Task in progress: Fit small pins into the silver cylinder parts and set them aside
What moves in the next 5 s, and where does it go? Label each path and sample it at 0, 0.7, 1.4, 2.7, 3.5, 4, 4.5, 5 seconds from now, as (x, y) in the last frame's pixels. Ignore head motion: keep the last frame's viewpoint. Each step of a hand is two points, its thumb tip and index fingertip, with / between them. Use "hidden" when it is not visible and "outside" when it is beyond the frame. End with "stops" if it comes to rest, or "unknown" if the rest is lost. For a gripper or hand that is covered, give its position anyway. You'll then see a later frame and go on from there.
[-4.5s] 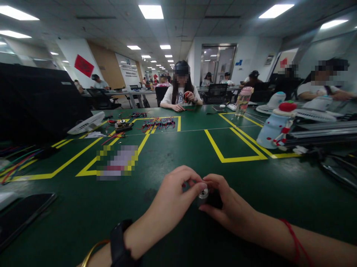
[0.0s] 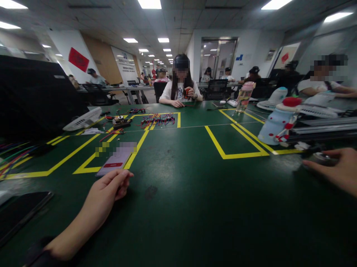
silver metal cylinder: (285, 164) (239, 169) (202, 188) (205, 186) (306, 158) stops
small round metal pin: hidden hidden (201, 185) (194, 195) (194, 195) hidden hidden hidden
left hand: (129, 172)/(133, 175) (129, 170)/(133, 174) (192, 185)/(200, 180) (132, 171)/(136, 176) (130, 173)/(134, 179) (130, 174)/(133, 178) (132, 174)/(135, 178) (133, 174)/(135, 179)

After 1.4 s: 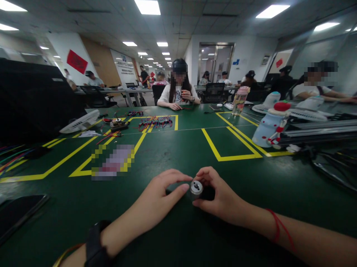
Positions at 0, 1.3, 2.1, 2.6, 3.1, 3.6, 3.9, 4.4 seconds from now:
silver metal cylinder: (196, 190) (199, 188) (296, 160) stops
small round metal pin: (196, 186) (189, 197) (189, 197) hidden hidden hidden hidden hidden
left hand: (186, 186)/(194, 182) (128, 173)/(132, 178) (127, 176)/(130, 181) (126, 177)/(129, 181) (129, 177)/(132, 181) stops
right hand: (196, 205)/(197, 178) (199, 200)/(196, 184) (286, 161)/(298, 151) (192, 206)/(187, 196) unknown

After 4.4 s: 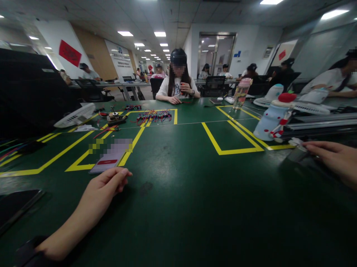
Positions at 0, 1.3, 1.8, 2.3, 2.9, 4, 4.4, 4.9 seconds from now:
silver metal cylinder: (298, 154) (299, 153) (199, 181) (199, 183) (203, 180) (295, 151) (297, 154) (297, 154)
small round metal pin: hidden hidden hidden (198, 177) (194, 190) (194, 189) (194, 189) hidden
right hand: (309, 148)/(308, 145) (292, 153)/(306, 146) (203, 191)/(202, 176) (199, 197)/(200, 167) (204, 190)/(203, 172) (284, 151)/(295, 146) (275, 154)/(283, 141) (218, 171)/(215, 170)

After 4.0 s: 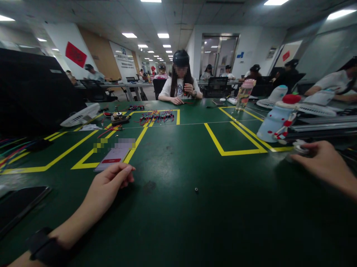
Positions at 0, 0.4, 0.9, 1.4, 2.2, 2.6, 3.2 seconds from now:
right hand: (287, 153)/(298, 148) (277, 156)/(286, 143) (220, 172)/(217, 170) (311, 150)/(314, 149) (310, 150)/(314, 150) (296, 157)/(311, 152) (293, 159)/(313, 152)

